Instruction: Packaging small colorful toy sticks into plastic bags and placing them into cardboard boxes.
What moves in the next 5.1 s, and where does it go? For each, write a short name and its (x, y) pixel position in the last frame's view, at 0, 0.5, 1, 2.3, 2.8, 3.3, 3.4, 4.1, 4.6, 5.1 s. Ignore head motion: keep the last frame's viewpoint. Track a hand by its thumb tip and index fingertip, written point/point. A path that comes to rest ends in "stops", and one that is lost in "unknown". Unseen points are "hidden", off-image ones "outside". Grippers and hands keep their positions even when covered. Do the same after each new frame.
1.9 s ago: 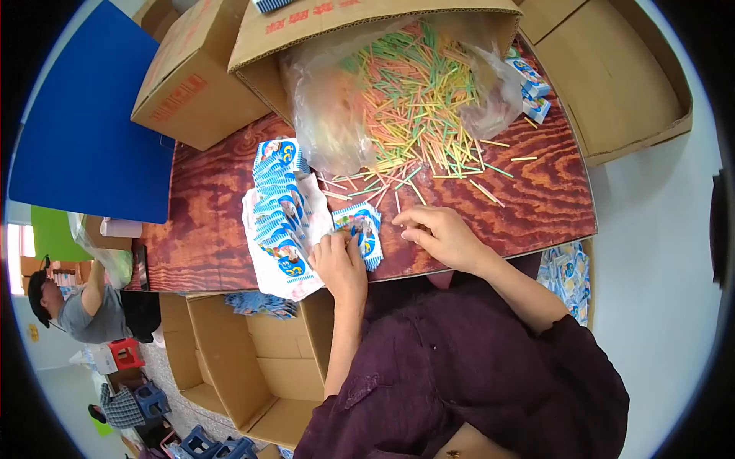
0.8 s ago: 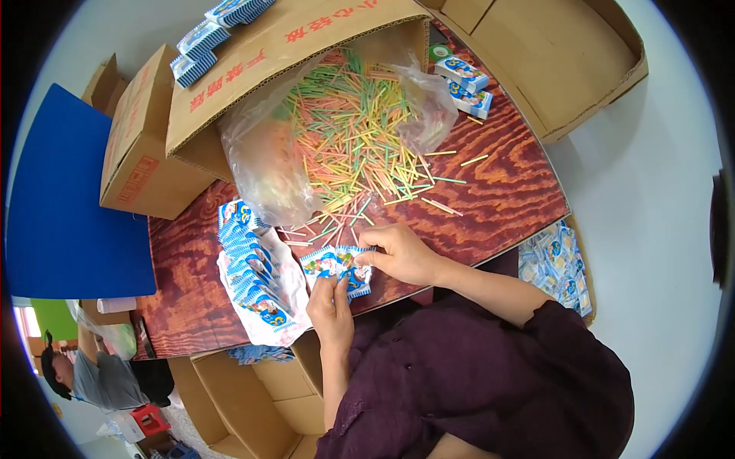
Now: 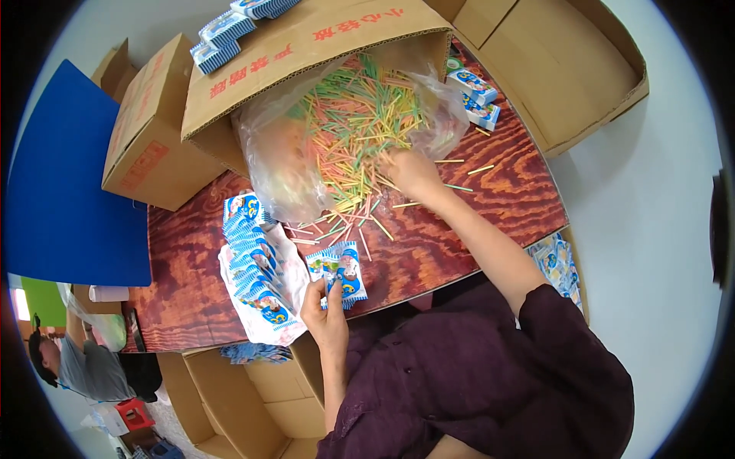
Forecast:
blue and white plastic bag: (327, 267) (328, 266) (336, 256) (327, 255) (343, 211) (336, 236) (341, 238) (329, 263) stops
bunch of colorful sticks: (386, 163) (404, 172) (403, 167) (389, 201) (380, 211) (376, 228) (382, 211) (429, 182) (409, 195) (421, 201)
left hand: (337, 286)/(333, 285) (341, 282)/(340, 282) (342, 272)/(341, 266) (335, 272)/(336, 263) (345, 228)/(355, 217) (339, 241)/(344, 229) (342, 243)/(347, 230) (323, 273)/(329, 263) (339, 273)/(341, 268) (338, 276)/(347, 281)
right hand: (381, 165)/(392, 163) (394, 157)/(389, 164) (392, 156)/(397, 169) (370, 170)/(368, 184) (370, 194)/(369, 208) (355, 228)/(348, 228) (359, 216)/(352, 217) (416, 189)/(420, 189) (407, 201)/(409, 191) (408, 196)/(397, 196)

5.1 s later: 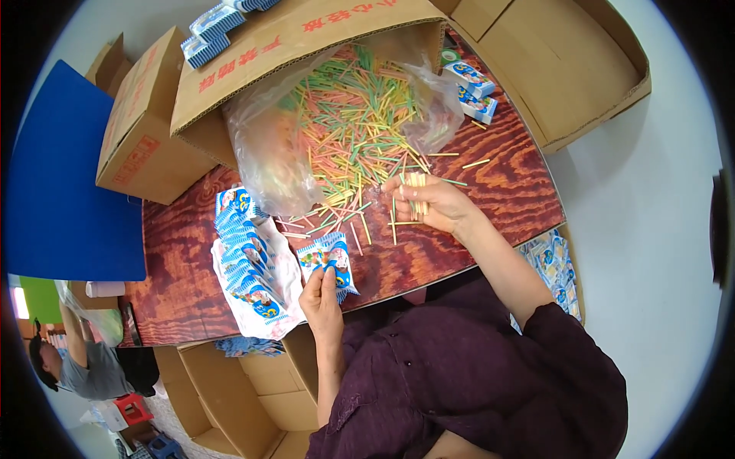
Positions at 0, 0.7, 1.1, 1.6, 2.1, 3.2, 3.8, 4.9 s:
blue and white plastic bag: (320, 259) (302, 273) (326, 268) (363, 265) (364, 275) (256, 297) (262, 308) (262, 308)
bunch of colorful sticks: (416, 195) (368, 230) (374, 220) (373, 222) (360, 253) hidden hidden hidden
left hand: (331, 270)/(339, 274) (304, 286)/(311, 283) (333, 280)/(336, 278) (355, 277)/(352, 272) (351, 275)/(351, 267) (249, 296)/(236, 293) (323, 274)/(318, 277) (324, 265)/(324, 273)
right hand: (403, 189)/(392, 189) (349, 238)/(347, 226) (363, 188)/(352, 195) (363, 185)/(344, 195) (346, 260)/(330, 250) (355, 273)/(337, 262) (360, 252)/(350, 247) (347, 218)/(347, 214)

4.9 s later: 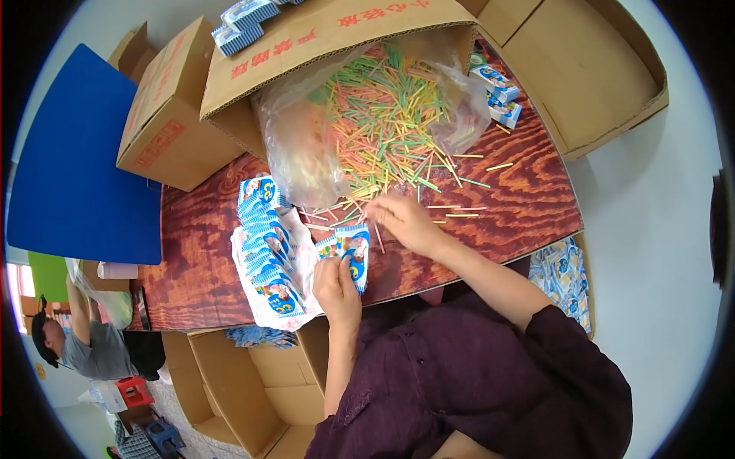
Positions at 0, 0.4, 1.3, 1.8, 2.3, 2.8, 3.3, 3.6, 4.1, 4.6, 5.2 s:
blue and white plastic bag: (342, 249) (342, 255) (342, 254) (399, 198) (339, 226) (335, 250) (342, 250) (341, 251) (344, 249) (436, 250) (349, 255)
bunch of colorful sticks: hidden (354, 170) (390, 145) (416, 245) (417, 215) (416, 224) (412, 156) (431, 143) (436, 173) (437, 205) (436, 241)
left hand: (345, 260)/(344, 267) (344, 269)/(344, 277) (338, 268)/(342, 276) (379, 203)/(384, 209) (333, 242)/(343, 238) (329, 264)/(338, 259) (333, 267)/(342, 263) (330, 268)/(340, 265) (332, 268)/(341, 260) (413, 251)/(413, 246) (345, 267)/(349, 266)
right hand: (370, 214)/(370, 210) (358, 200)/(357, 190) (379, 144)/(378, 154) (383, 236)/(391, 237) (396, 217)/(399, 220) (400, 223)/(403, 219) (407, 158)/(412, 156) (418, 143)/(419, 146) (417, 163)/(414, 167) (392, 237)/(394, 230) (414, 248)/(416, 235)

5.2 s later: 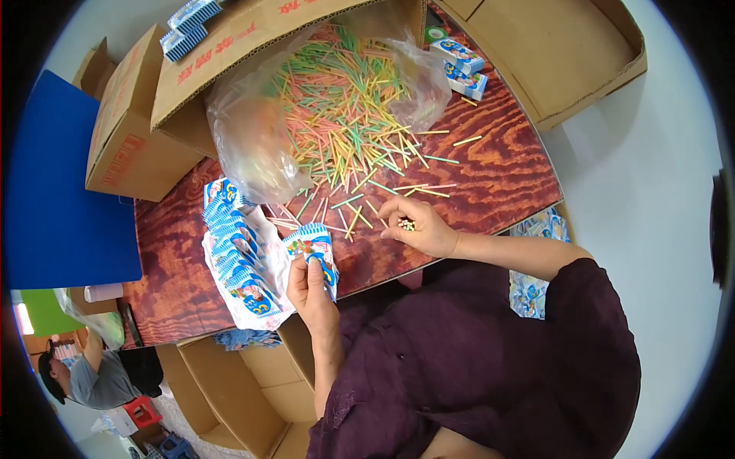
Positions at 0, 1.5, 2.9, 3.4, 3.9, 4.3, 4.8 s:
blue and white plastic bag: (311, 248) (356, 249) (256, 294) hidden hidden hidden hidden
bunch of colorful sticks: (407, 224) (354, 238) hidden hidden hidden hidden hidden
stack of filled blue and white bags: (237, 264) (237, 264) (236, 266) (239, 268) (241, 273) (207, 261) (280, 349)
left hand: (314, 260)/(318, 258) (344, 262)/(342, 247) (280, 284)/(217, 301) (283, 278)/(219, 291) (281, 266)/(216, 277) (242, 263)/(190, 275) (300, 343)/(268, 349)
right hand: (384, 233)/(385, 219) (362, 271)/(335, 216) (225, 231)/(212, 203) (224, 250)/(225, 238) (227, 256)/(231, 241) (192, 264)/(195, 244) (262, 335)/(269, 330)

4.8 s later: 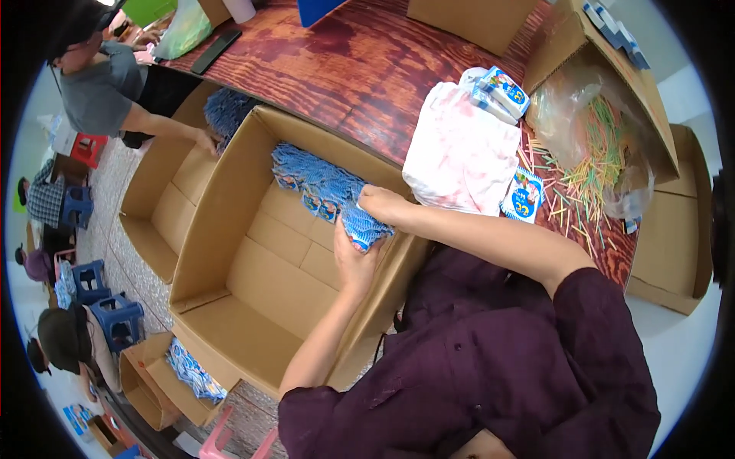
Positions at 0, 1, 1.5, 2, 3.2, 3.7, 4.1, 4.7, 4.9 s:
stack of filled blue and white bags: (365, 224) (376, 215) (384, 223) (389, 208) (392, 209) (405, 205) (411, 208) (403, 203) (403, 203)
left hand: (383, 238)/(345, 212) (403, 233)/(379, 208) (382, 254)/(366, 230) (370, 239)/(357, 224) (382, 236)/(367, 225) (389, 238)/(370, 208) (384, 234)/(372, 202) (344, 228)/(340, 223) (336, 230)/(339, 230)
right hand: (361, 195)/(361, 198) (382, 224)/(380, 218) (386, 231)/(385, 226) (391, 215)/(391, 214) (393, 254)/(395, 253) (450, 263)/(440, 245) (482, 267)/(473, 242) (521, 270)/(515, 246) (523, 269)/(517, 244)

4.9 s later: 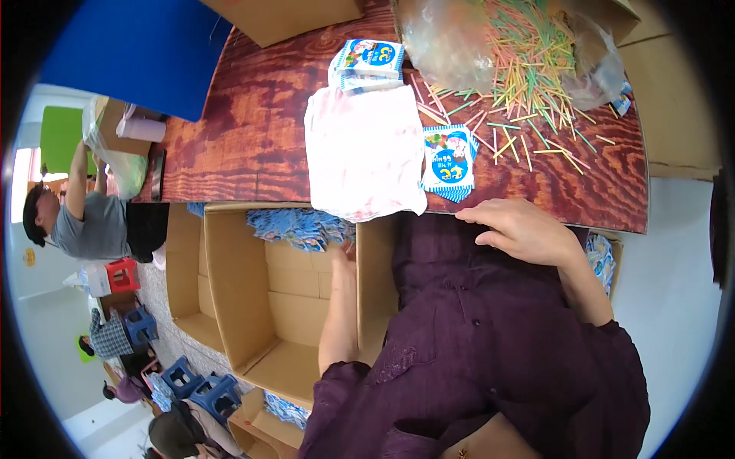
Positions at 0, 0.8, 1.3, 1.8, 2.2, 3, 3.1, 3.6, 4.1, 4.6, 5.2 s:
blue and white plastic bag: (448, 160) (448, 160) (448, 160) (448, 160) (476, 163) (464, 151) (461, 152) (456, 153) (468, 153) (433, 146) (423, 194)
blue and white plastic bag: hidden hidden hidden hidden hidden hidden hidden hidden (485, 156) (502, 174) (511, 190)
left hand: (355, 240)/(360, 238) (371, 247)/(372, 249) (375, 238)/(383, 243) (360, 217)/(355, 216) (479, 192)/(465, 146) (435, 163)/(433, 164) (437, 161)/(437, 159) (438, 159)/(431, 160) (461, 160)/(456, 156) (427, 153)/(425, 172) (412, 199)/(411, 191)
right hand: (487, 239)/(473, 214) (477, 230)/(457, 207) (476, 233)/(455, 208) (496, 164)/(492, 157) (517, 165)/(513, 157) (481, 149)/(484, 125) (467, 146)/(470, 131) (474, 148)/(482, 141) (480, 144)/(484, 143) (517, 141)/(519, 136) (509, 170)/(512, 162)

